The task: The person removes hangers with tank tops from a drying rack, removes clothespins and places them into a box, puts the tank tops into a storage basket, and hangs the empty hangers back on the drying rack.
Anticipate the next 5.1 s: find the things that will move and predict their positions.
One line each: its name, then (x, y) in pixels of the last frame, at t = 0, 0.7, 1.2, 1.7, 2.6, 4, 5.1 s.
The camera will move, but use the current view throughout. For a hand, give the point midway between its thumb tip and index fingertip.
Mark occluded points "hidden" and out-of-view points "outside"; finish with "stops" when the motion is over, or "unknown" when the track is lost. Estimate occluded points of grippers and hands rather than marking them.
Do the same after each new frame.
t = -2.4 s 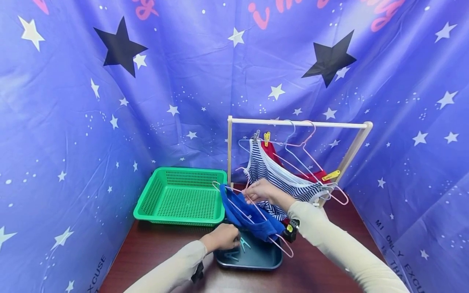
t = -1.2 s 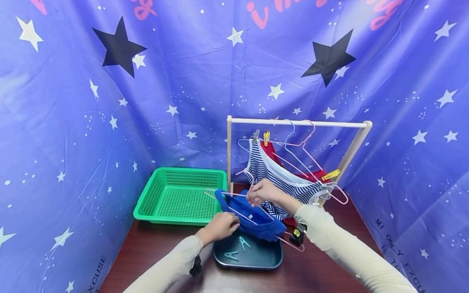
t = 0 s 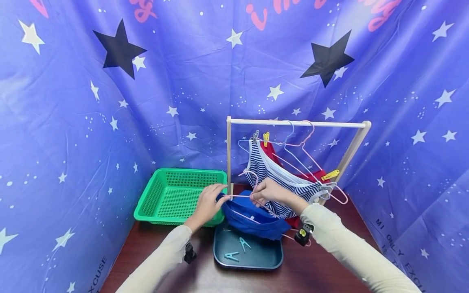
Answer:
pink wire hanger: (256, 208) (256, 207) (257, 207) (256, 207) (258, 208) (262, 209) (260, 197)
left hand: (235, 192) (230, 196) (229, 197) (227, 199) (220, 200) (214, 201) (217, 202)
right hand: (257, 201) (258, 200) (258, 200) (258, 199) (260, 201) (265, 202) (263, 188)

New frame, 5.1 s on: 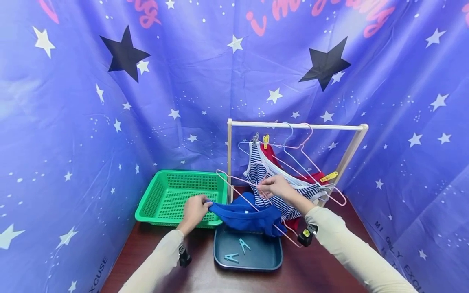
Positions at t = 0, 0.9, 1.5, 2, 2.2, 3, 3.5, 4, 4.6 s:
blue tank top: (248, 216) (252, 219) (256, 218) (257, 220) (257, 221) (258, 218) (258, 220) (255, 219) (248, 210)
pink wire hanger: (260, 198) (244, 196) (232, 189) (225, 186) (224, 185) (221, 179) (219, 168) (239, 173) (262, 192)
left hand: (217, 203) (244, 210) (262, 215) (263, 213) (262, 213) (259, 214) (255, 219) (249, 218) (243, 198)
right hand: (263, 189) (244, 186) (233, 180) (229, 177) (228, 176) (228, 171) (232, 160) (255, 165) (274, 185)

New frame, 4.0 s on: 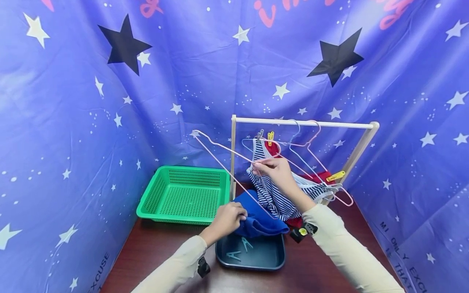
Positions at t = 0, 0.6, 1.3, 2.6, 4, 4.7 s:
blue tank top: (258, 218) (251, 210) (248, 193) (237, 172) (214, 140) (203, 151)
pink wire hanger: (243, 172) (266, 191) (281, 204) (281, 214) (281, 218) (278, 218)
left hand: (252, 217) (246, 197) (250, 170) (236, 129) (209, 70) (196, 90)
right hand: (260, 164) (278, 184) (288, 194) (287, 204) (287, 210) (287, 210)

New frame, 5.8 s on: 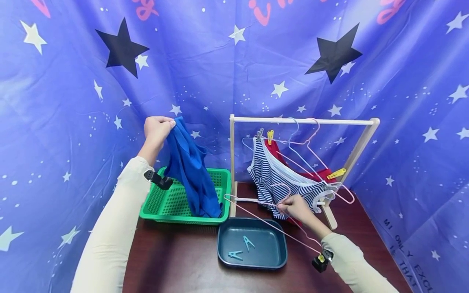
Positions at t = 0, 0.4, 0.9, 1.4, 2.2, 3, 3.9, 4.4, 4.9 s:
blue tank top: (191, 168) (189, 170) (190, 179) (190, 185) (193, 191) (196, 196) (202, 197) (204, 199) (206, 199)
left hand: (179, 121) (177, 125) (186, 137) (190, 148) (193, 165) (201, 172) (206, 179) (209, 184) (210, 184)

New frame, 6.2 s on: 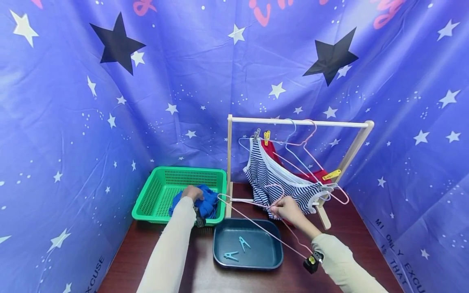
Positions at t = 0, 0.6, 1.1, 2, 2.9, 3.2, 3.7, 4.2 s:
blue tank top: (202, 202) (188, 200) stops
pink wire hanger: (267, 218) (269, 214) (269, 210) (276, 207) (290, 169) (321, 147) (378, 134) (393, 149)
left hand: (205, 196) (213, 189) (225, 198) (231, 204) stops
right hand: (278, 211) (279, 207) (281, 203) (286, 201) (312, 162) (350, 140) (410, 125) (422, 144)

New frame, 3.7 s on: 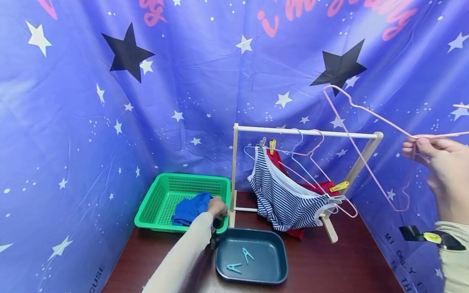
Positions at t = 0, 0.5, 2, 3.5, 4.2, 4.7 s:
pink wire hanger: (388, 145) (404, 161) (364, 170) (351, 172) stops
right hand: (422, 137) (434, 156) (379, 159) (361, 161) (359, 160) (363, 157)

